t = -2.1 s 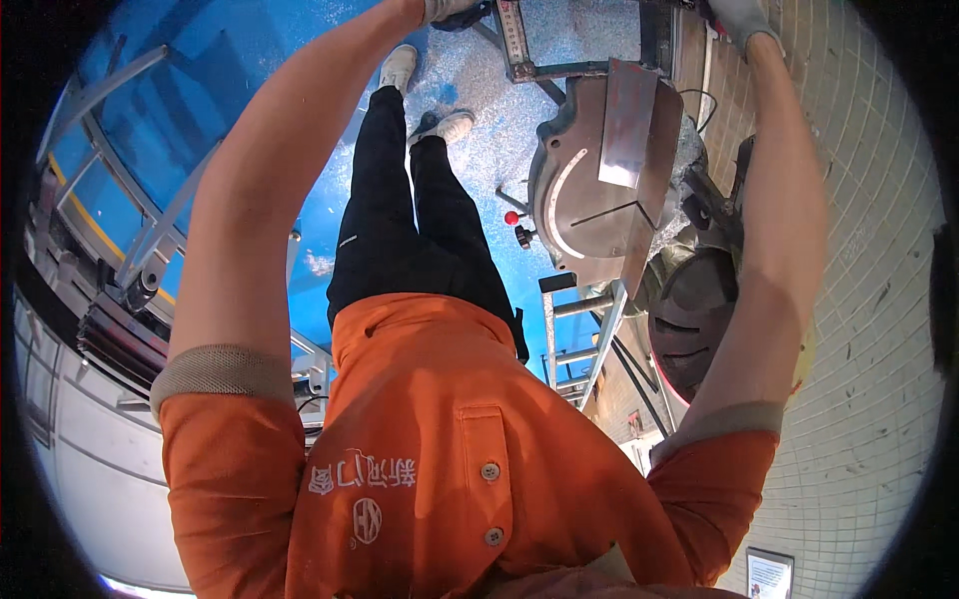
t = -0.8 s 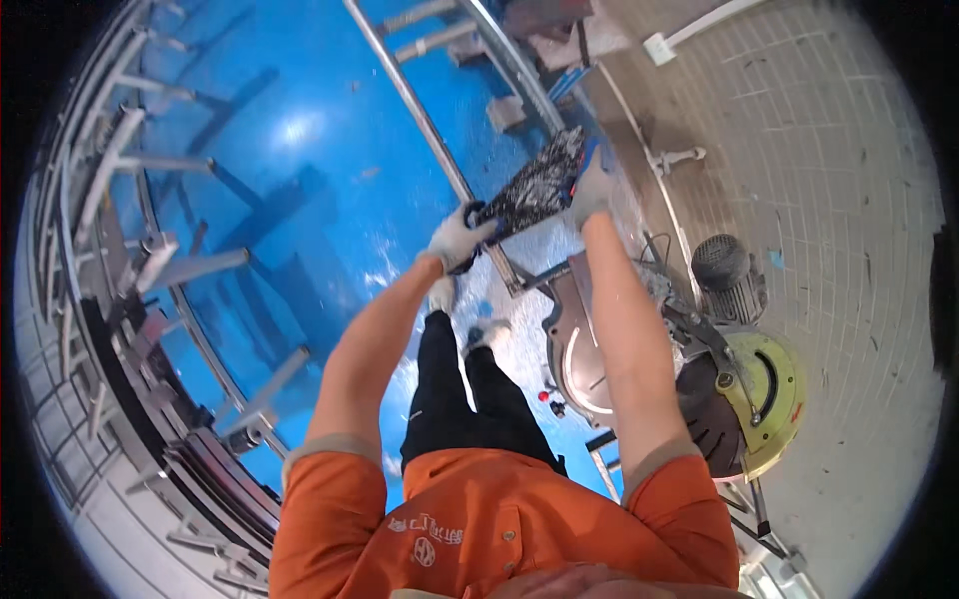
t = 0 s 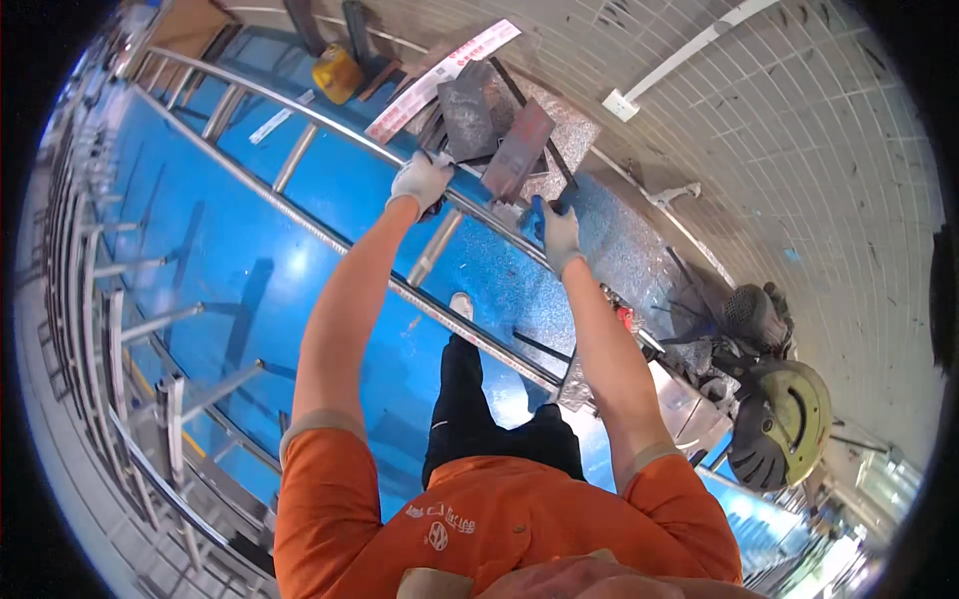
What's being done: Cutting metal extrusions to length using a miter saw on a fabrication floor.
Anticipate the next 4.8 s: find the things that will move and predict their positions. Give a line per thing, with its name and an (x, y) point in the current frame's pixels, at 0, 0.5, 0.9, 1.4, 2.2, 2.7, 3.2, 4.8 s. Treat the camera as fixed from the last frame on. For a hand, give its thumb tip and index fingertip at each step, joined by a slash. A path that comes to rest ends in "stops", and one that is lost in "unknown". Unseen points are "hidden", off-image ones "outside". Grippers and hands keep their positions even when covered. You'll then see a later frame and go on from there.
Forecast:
long thin black bar: (539, 132) (557, 150) (686, 220) (583, 402) (583, 418) (583, 429) stops
wide dark gray extrusion block: (468, 114) (470, 106) (459, 92) (438, 112) (606, 431) (615, 379) (605, 360) (630, 371)
left hand: (449, 169)/(429, 164) (455, 166)/(452, 138) (424, 119)/(436, 96) (390, 128)/(390, 96) (546, 420)/(587, 416) (486, 422)/(499, 398) (477, 403)/(479, 378) (594, 376)/(621, 360)
right hand: (541, 201)/(549, 207) (563, 187)/(576, 184) (647, 304)/(643, 298) (541, 460)/(538, 461) (604, 422)/(588, 405) (622, 372)/(626, 360) (613, 357)/(624, 347) (574, 413)/(588, 407)

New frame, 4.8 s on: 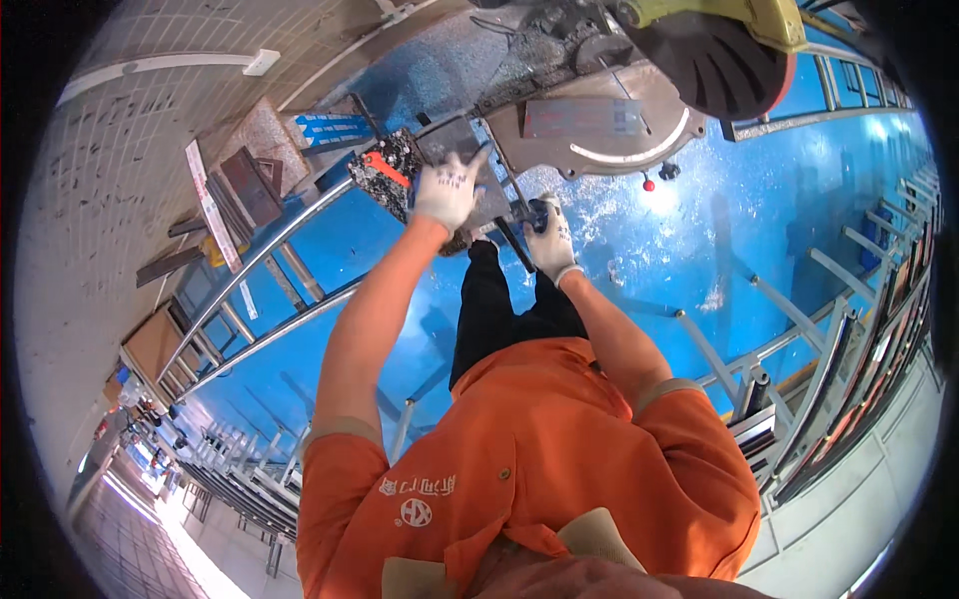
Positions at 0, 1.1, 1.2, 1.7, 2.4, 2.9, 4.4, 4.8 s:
short square tube offcut: hidden hidden hidden hidden (275, 168) (286, 163) (533, 142) (511, 135)
flat gray extrusion piece: (583, 118) (583, 118) (583, 118) (583, 118) hidden hidden (594, 116) (609, 97)
left hand: (474, 193)/(478, 152) (462, 208)/(461, 170) (462, 246)/(452, 212) (360, 288)/(350, 285) (272, 204)/(278, 215) (269, 207)/(271, 214) (515, 188)/(512, 182) (499, 170)/(495, 172)
right hand: (528, 225)/(537, 204) (510, 204)/(522, 186) (493, 176)/(506, 162) (515, 159)/(525, 154) (368, 194)/(367, 179) (296, 157)/(307, 141) (583, 156)/(580, 126) (622, 134)/(619, 107)

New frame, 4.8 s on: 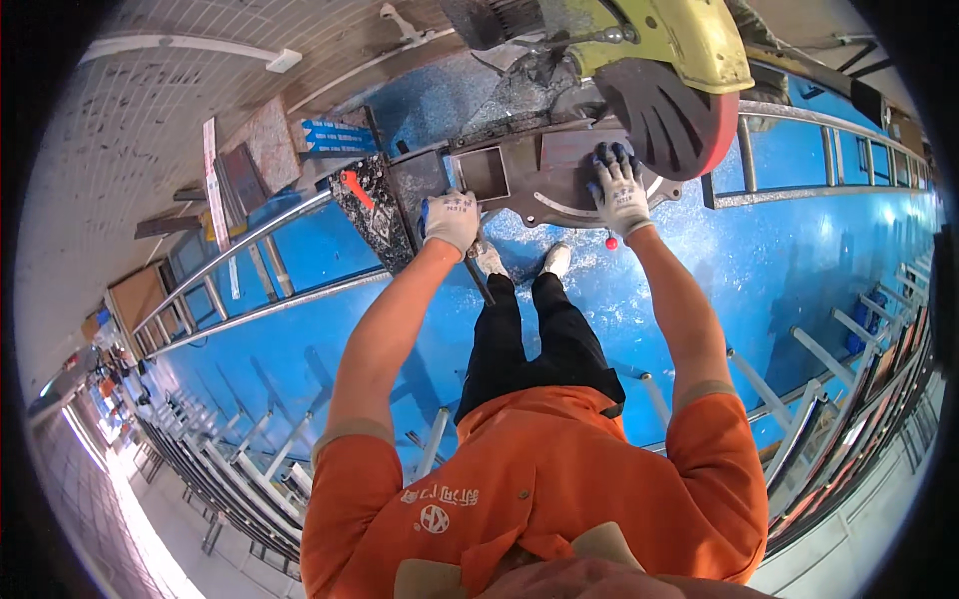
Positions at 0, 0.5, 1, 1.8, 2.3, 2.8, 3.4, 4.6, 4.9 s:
flat gray extrusion piece: (584, 150) (576, 148) (558, 151) (546, 156) (565, 148) (548, 153) hidden hidden (566, 166)
yellow-green miter saw head: (670, 82) (670, 82) (670, 82) (670, 82) (661, 65) (648, 118) (612, 102) (662, 79) (676, 48)
left hand: (467, 206)/(464, 208) (461, 211)/(456, 211) (454, 195)/(443, 185) (378, 211)/(356, 219) (568, 169)/(574, 147) (550, 171)/(554, 149) (535, 175)/(538, 158) (529, 173)/(540, 151) (556, 177)/(551, 148)
right hand: (595, 188)/(597, 161) (572, 188)/(577, 157) (544, 200)/(544, 168) (612, 260)/(610, 240) (777, 34)/(782, 33) (724, 239)/(729, 226) (680, 242)/(688, 230) (732, 185)/(740, 177) (778, 52)/(772, 73)

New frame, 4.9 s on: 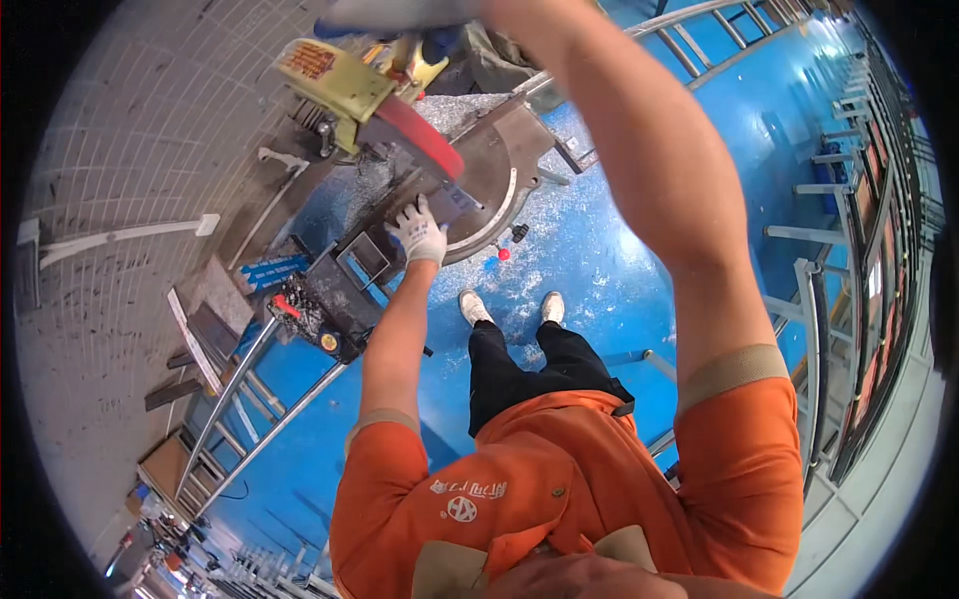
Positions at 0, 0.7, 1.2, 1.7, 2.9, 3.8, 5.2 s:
flat gray extrusion piece: (435, 213) (470, 319) (632, 193) (810, 188) (842, 363) (842, 455) (852, 433)
yellow-green miter saw head: (364, 97) (340, 111) stops
left hand: (437, 225)/(420, 204) (459, 332)/(452, 318) (640, 183)/(628, 178) (781, 177)/(796, 168) (858, 298)/(860, 300) (854, 408)/(854, 406) (853, 425)/(848, 422)
right hand: (387, 44)/(433, 47) (467, 204)/(482, 196) (665, 161)/(662, 163) (807, 191)/(797, 185) (830, 372)/(832, 359) (835, 459)/(833, 453) (850, 430)/(849, 424)

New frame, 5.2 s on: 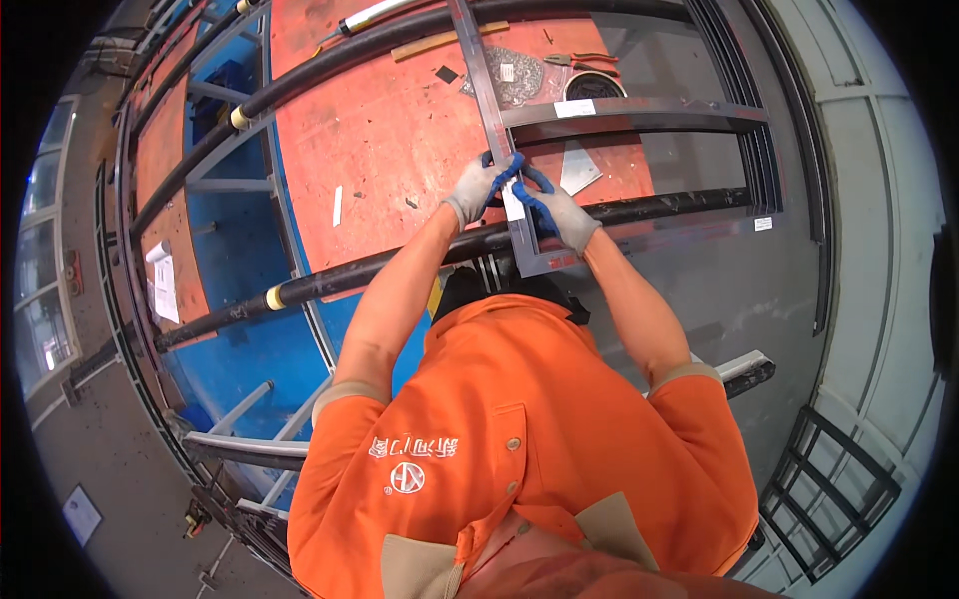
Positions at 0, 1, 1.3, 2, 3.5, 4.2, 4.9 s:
flat gray extrusion piece: (524, 187) (521, 191) (524, 189) (522, 193) (230, 300) (177, 298) hidden
left hand: (510, 157)/(511, 164) (513, 165)/(504, 166) (514, 170)/(499, 169) (511, 175)/(491, 166) (269, 394)/(272, 390) (235, 434)/(237, 432) (173, 427)/(175, 426)
right hand: (520, 184)/(515, 168) (517, 197)/(516, 179) (520, 204)/(522, 185) (516, 205)/(511, 189) (229, 302)/(229, 287) (183, 310)/(183, 291) (150, 330)/(150, 319)

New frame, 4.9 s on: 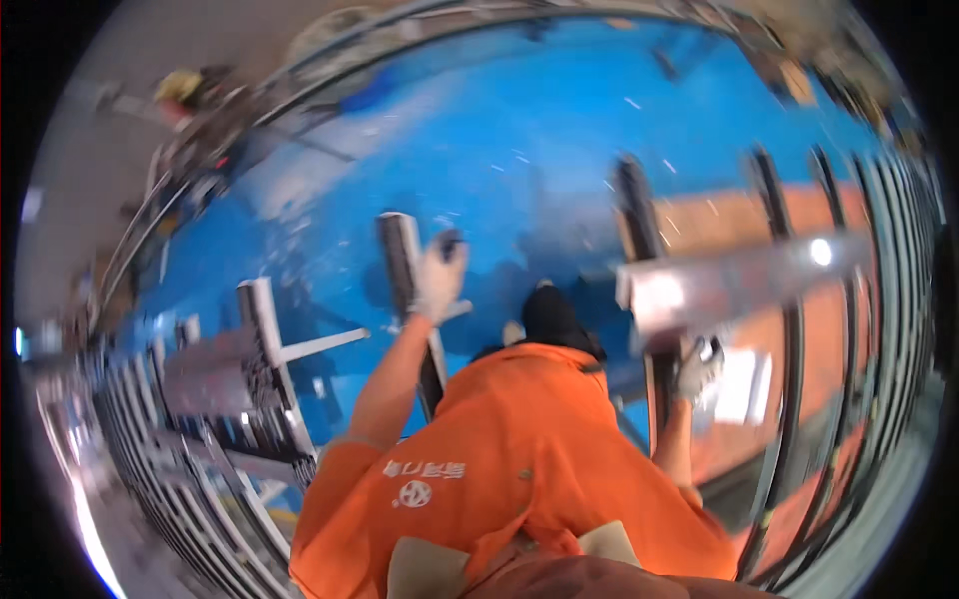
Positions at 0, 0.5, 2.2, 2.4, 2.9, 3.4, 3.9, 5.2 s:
flat extrusion piece with red lettering: hidden hidden (227, 450) (204, 437) (199, 185) (247, 130) (191, 154) (193, 153)
left hand: (460, 250)/(455, 240) (355, 203)/(352, 208) (232, 446)/(235, 452) (212, 416)/(207, 407) (202, 181)/(207, 180) (213, 187)/(219, 188) (177, 210)/(181, 214) (182, 205)/(186, 201)
right hand: (704, 341)/(713, 339) (519, 69)/(520, 68) (224, 196)/(231, 193) (202, 246)/(208, 244) (209, 165)/(210, 167) (251, 125)/(253, 125) (180, 164)/(183, 165) (167, 206)/(170, 205)

